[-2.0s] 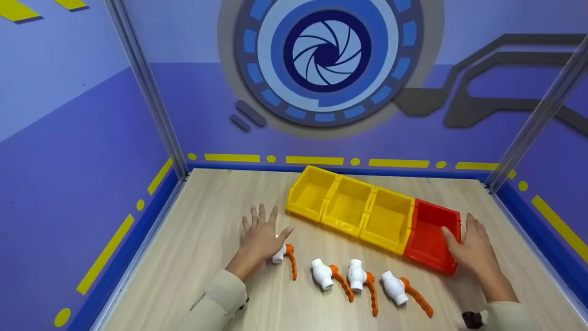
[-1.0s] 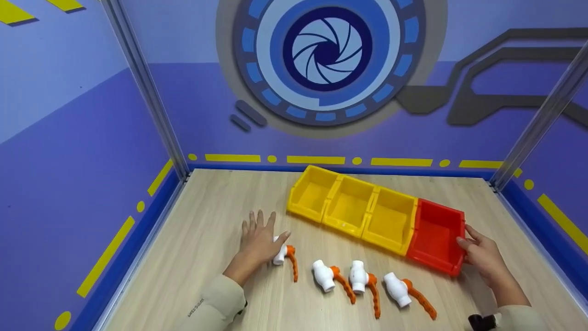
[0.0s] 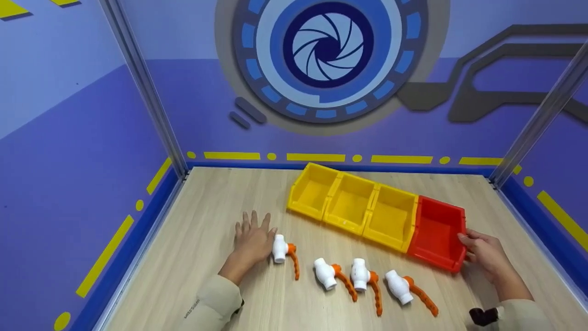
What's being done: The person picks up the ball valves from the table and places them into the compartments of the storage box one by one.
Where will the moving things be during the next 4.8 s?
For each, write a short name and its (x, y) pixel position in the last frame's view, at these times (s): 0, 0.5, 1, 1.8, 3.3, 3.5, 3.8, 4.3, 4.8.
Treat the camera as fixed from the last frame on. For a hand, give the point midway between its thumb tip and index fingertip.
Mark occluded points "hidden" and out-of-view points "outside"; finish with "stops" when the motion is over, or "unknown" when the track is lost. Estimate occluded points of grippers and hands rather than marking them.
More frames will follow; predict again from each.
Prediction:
yellow and red four-compartment storage box: (375, 214) (372, 212) (367, 210) (353, 209) (345, 208) stops
left hand: (275, 224) (275, 225) (277, 225) (276, 224) (269, 236) (270, 237) (269, 238) (267, 241) (272, 242)
right hand: (461, 233) (459, 228) (451, 220) (433, 207) (422, 201) stops

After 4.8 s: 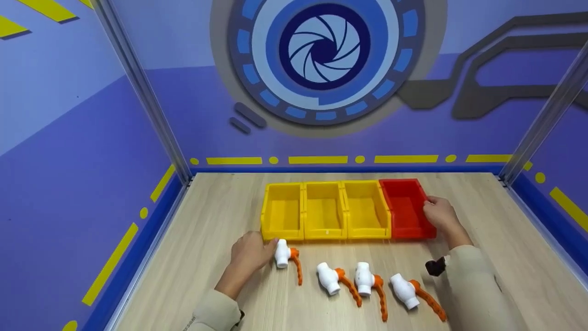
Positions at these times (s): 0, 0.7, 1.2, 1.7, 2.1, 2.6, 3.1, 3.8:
left hand: (274, 247) (273, 250) (274, 249) (287, 251) (291, 256) (291, 255) (290, 256) (290, 249)

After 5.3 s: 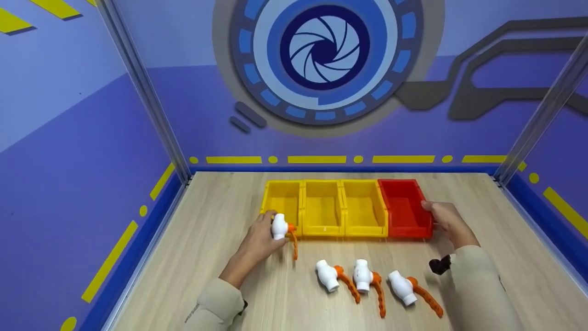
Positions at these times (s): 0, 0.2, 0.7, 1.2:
white ball valve with orange handle: (284, 229) (286, 222) (281, 208) (282, 201)
left hand: (287, 229) (287, 222) (283, 208) (285, 201)

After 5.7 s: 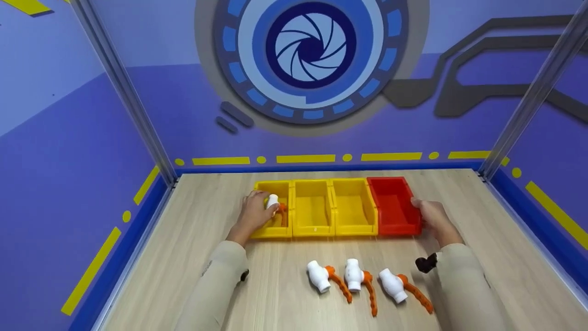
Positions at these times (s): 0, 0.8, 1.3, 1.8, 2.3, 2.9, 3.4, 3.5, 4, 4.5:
white ball valve with orange handle: (324, 277) (324, 277) (325, 276) (326, 277) (326, 277) (322, 267) (318, 250) (317, 247) (311, 230) (312, 215)
left hand: (279, 202) (311, 239) (327, 267) (329, 278) (327, 280) (324, 267) (321, 251) (320, 246) (315, 230) (315, 215)

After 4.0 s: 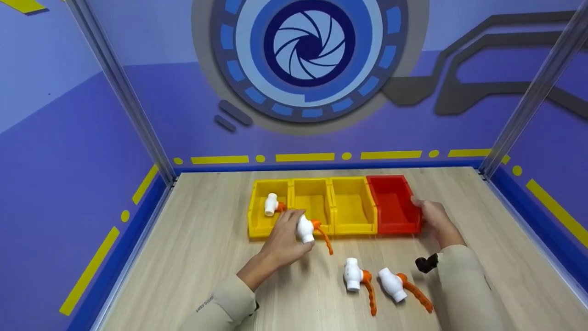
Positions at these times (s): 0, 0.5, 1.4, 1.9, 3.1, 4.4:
white ball valve with orange handle: (311, 229) (311, 214) (309, 202) (310, 201) (312, 208) (313, 206)
left hand: (314, 229) (314, 214) (311, 201) (313, 200) (314, 208) (314, 206)

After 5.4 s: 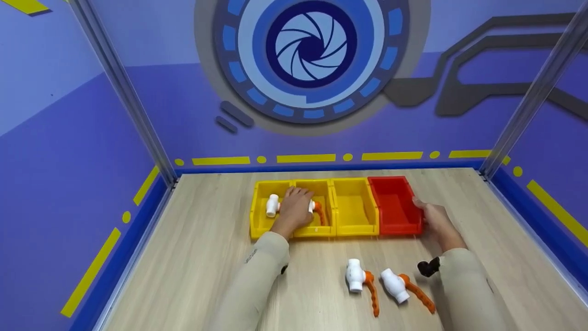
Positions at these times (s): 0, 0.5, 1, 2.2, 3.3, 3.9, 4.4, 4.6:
left hand: (316, 205) (316, 207) (321, 204) (351, 263) (364, 282) stops

